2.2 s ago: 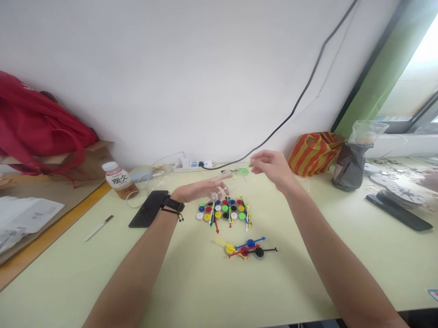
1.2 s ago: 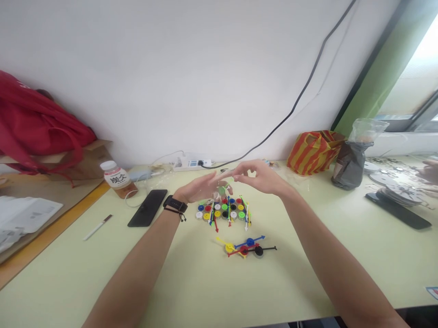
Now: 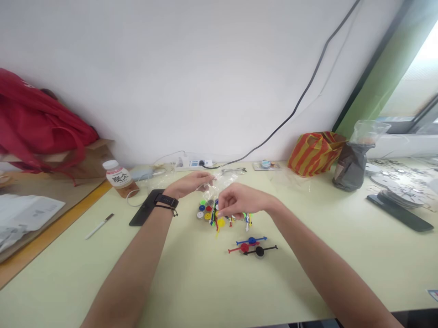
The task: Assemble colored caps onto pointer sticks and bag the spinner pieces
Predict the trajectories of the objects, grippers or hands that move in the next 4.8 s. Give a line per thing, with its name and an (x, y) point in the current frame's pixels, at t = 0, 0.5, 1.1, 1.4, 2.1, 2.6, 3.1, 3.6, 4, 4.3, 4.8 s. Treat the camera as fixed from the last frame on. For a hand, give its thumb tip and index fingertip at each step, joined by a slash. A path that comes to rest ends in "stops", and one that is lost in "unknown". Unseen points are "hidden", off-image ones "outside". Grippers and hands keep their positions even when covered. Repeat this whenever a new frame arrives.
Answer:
clear plastic zip bag: (219, 185) (226, 189) (230, 187) (231, 187) (230, 187) (231, 191) (233, 191) (228, 188) (226, 177) stops
yellow spinner arrow: (220, 222) (251, 172) (248, 170) (234, 194) hidden hidden hidden (231, 197) (227, 188) (228, 192) (228, 193)
blue spinner arrow: (252, 241) (252, 241) (252, 241) (252, 241) (252, 241) (248, 183) (238, 179) (230, 190) (224, 184) stops
red spinner arrow: (244, 248) (244, 248) (244, 248) (244, 248) (244, 248) (244, 248) (244, 248) (244, 248) (243, 249) (242, 249) (247, 208)
left hand: (215, 178)/(215, 182) (218, 188)/(219, 190) (224, 184)/(225, 182) (225, 182)/(225, 180) (223, 185)/(223, 184) (224, 189)/(224, 187) (225, 187)/(228, 187) (221, 182)/(223, 181) (219, 177)/(221, 174) (222, 179)/(222, 177) (223, 181)/(223, 180)
right hand: (220, 218)/(225, 216) (256, 161)/(258, 164) (255, 162)/(256, 162) (249, 163)/(253, 166) (242, 248)/(237, 247) (253, 175)/(250, 172) (250, 175)/(247, 172) (244, 198)/(241, 200) (246, 258)/(234, 255) (244, 259)/(239, 256) (232, 245)/(232, 245)

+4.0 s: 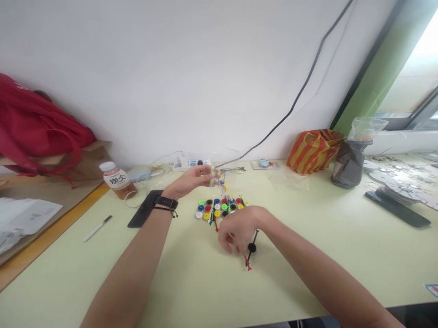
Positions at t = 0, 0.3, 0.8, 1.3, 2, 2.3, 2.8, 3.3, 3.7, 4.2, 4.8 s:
clear plastic zip bag: (224, 177) (225, 177) (226, 177) (229, 186) (231, 184) (227, 172) (227, 175) (231, 186) stops
green spinner arrow: (213, 171) (215, 173) (216, 173) (220, 177) (221, 175) (216, 170) (216, 173) (221, 178) stops
red spinner arrow: (241, 248) (241, 248) (246, 207) (252, 155) (236, 189) (232, 182) (231, 186) (233, 196) (233, 194) (234, 193) (236, 190)
black spinner arrow: (252, 247) (252, 247) (252, 247) (252, 247) (252, 247) (253, 247) (239, 244) (249, 160) (248, 154) (241, 178) (236, 176)
left hand: (217, 177)/(219, 173) (219, 179)/(220, 177) (221, 180)/(221, 180) (225, 183)/(223, 181) (226, 179)/(224, 177) (219, 173)/(218, 172) (221, 177)/(221, 175) (225, 185)/(224, 183) (225, 184)/(224, 182) (226, 184)/(226, 181) (226, 182)/(226, 179)
right hand: (245, 257)/(234, 254) (243, 258)/(238, 255) (231, 245)/(231, 244) (254, 149)/(259, 148) (253, 159)/(254, 160) (259, 260)/(244, 247) (240, 235)/(236, 238) (258, 157)/(258, 157) (256, 152)/(254, 152) (246, 169)/(243, 173) (241, 167)/(239, 172)

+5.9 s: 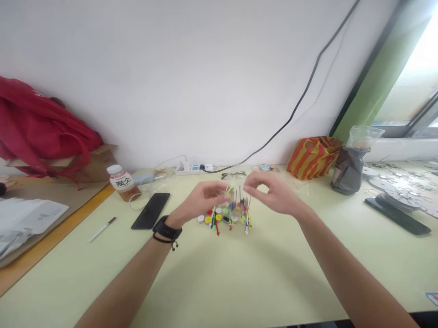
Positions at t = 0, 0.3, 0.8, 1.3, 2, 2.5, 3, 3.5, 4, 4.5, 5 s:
clear plastic zip bag: (236, 205) (238, 222) (244, 228) (242, 232) (241, 236) (243, 237) (244, 239) (240, 227) (237, 225) (237, 229) (237, 225)
green spinner arrow: (228, 191) (224, 219) (237, 233) (232, 234) (231, 234) (232, 234) (240, 226) (240, 215) (238, 222) (237, 225) (236, 227)
yellow spinner arrow: (238, 208) (240, 222) hidden hidden hidden hidden hidden hidden hidden hidden hidden
blue spinner arrow: (233, 206) (234, 226) hidden hidden hidden hidden hidden hidden hidden hidden hidden
red spinner arrow: (246, 210) (249, 229) hidden hidden hidden hidden (254, 245) hidden hidden hidden hidden
black spinner arrow: (240, 206) (243, 227) hidden hidden hidden hidden hidden hidden hidden hidden hidden
left hand: (231, 200)/(233, 192) (242, 237)/(246, 214) (251, 242)/(251, 229) (253, 243)/(250, 224) (253, 240)/(250, 236) (252, 238)/(246, 237) (255, 242)/(252, 223) (250, 238)/(241, 206) (245, 232)/(238, 205) (248, 236)/(242, 207) (249, 234)/(244, 208)
right hand: (246, 186)/(248, 192) (243, 205)/(246, 211) (246, 208)/(244, 210) (242, 215)/(242, 217) (233, 231)/(237, 233) (233, 231)/(237, 233) (243, 214)/(246, 221) (249, 206)/(247, 214) (243, 215)/(239, 215) (241, 217)/(235, 216) (245, 215)/(241, 208)

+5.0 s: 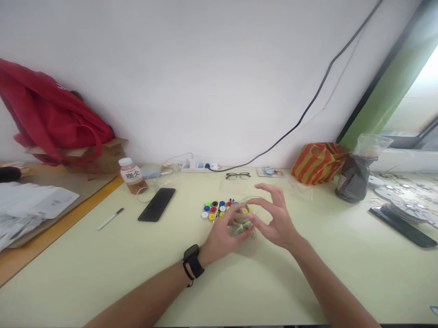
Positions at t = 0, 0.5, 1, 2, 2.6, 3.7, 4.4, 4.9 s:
clear plastic zip bag: (241, 223) (241, 227) (237, 225) (237, 225) (236, 230) (236, 236) (237, 230) (236, 224)
green spinner arrow: (240, 225) (244, 221) (239, 217) (238, 218) (235, 228) (232, 236) (235, 231) (233, 223)
yellow spinner arrow: hidden hidden (239, 232) (238, 232) (238, 238) (238, 245) (240, 239) hidden
red spinner arrow: hidden (251, 231) (246, 233) (245, 232) (245, 236) (245, 241) (247, 236) (245, 228)
left hand: (252, 232)/(248, 207) (242, 214)/(245, 212) (231, 204)/(230, 200) (231, 207)/(230, 200) (235, 210)/(235, 209) (233, 213)/(233, 214) (231, 214)/(231, 211) (227, 208)/(228, 206)
right hand: (250, 213)/(246, 206) (248, 209)/(249, 197) (249, 205)/(246, 205) (247, 205)/(244, 206) (243, 209)/(241, 210) (245, 214)/(246, 216) (245, 213)/(244, 215) (248, 209)/(244, 208)

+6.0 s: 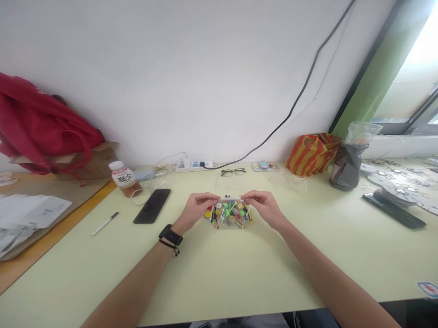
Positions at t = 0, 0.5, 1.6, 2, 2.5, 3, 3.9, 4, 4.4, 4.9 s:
clear plastic zip bag: (231, 214) (230, 215) (232, 222) (231, 231) (239, 253) (271, 231) (313, 203) stops
green spinner arrow: (227, 212) (227, 213) (231, 220) (229, 229) (235, 246) (266, 225) (307, 197) stops
yellow spinner arrow: hidden hidden hidden (235, 238) (239, 261) hidden hidden hidden hidden hidden
blue spinner arrow: hidden hidden hidden (230, 241) (237, 263) hidden hidden hidden hidden hidden
red spinner arrow: hidden hidden hidden (242, 234) (252, 255) hidden hidden hidden hidden hidden
white pointer stick: hidden hidden hidden hidden hidden (246, 213) (247, 214) (247, 214) (248, 219) (245, 223)
left hand: (219, 201)/(220, 200) (222, 202)/(221, 203) (227, 208)/(226, 211) (232, 215)/(230, 220) (234, 235)/(226, 235) (228, 208)/(220, 214) (235, 221)/(240, 218) stops
right hand: (244, 199)/(241, 200) (242, 200)/(240, 203) (238, 208)/(236, 208) (234, 215)/(237, 221) (241, 235)/(251, 236) unknown

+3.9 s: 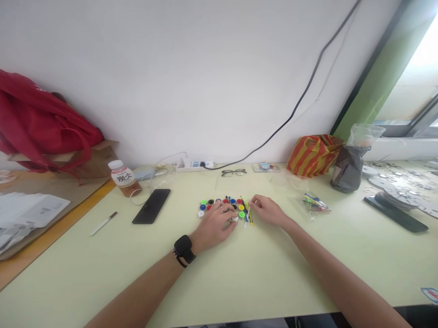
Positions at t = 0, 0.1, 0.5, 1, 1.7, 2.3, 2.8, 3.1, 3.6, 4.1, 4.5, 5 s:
white pointer stick: (248, 215) (248, 215) (249, 221) (246, 225) (247, 224) (246, 216) (241, 217) (241, 218) stops
left hand: (236, 222)/(240, 220) (236, 222)/(242, 219) (239, 223)/(242, 221) (236, 221)/(240, 218) (234, 216)/(238, 214) (234, 218)/(238, 209) (237, 218)/(239, 211) (237, 220)/(238, 211) (236, 220)/(239, 215) stops
right hand: (251, 204)/(252, 208) (251, 205)/(253, 209) (252, 207)/(255, 211) (254, 214)/(255, 216) (258, 220)/(256, 219) (254, 217)/(256, 218) (247, 216)/(250, 217) (247, 217)/(249, 217) (245, 216)/(248, 216) (240, 219)/(242, 224) stops

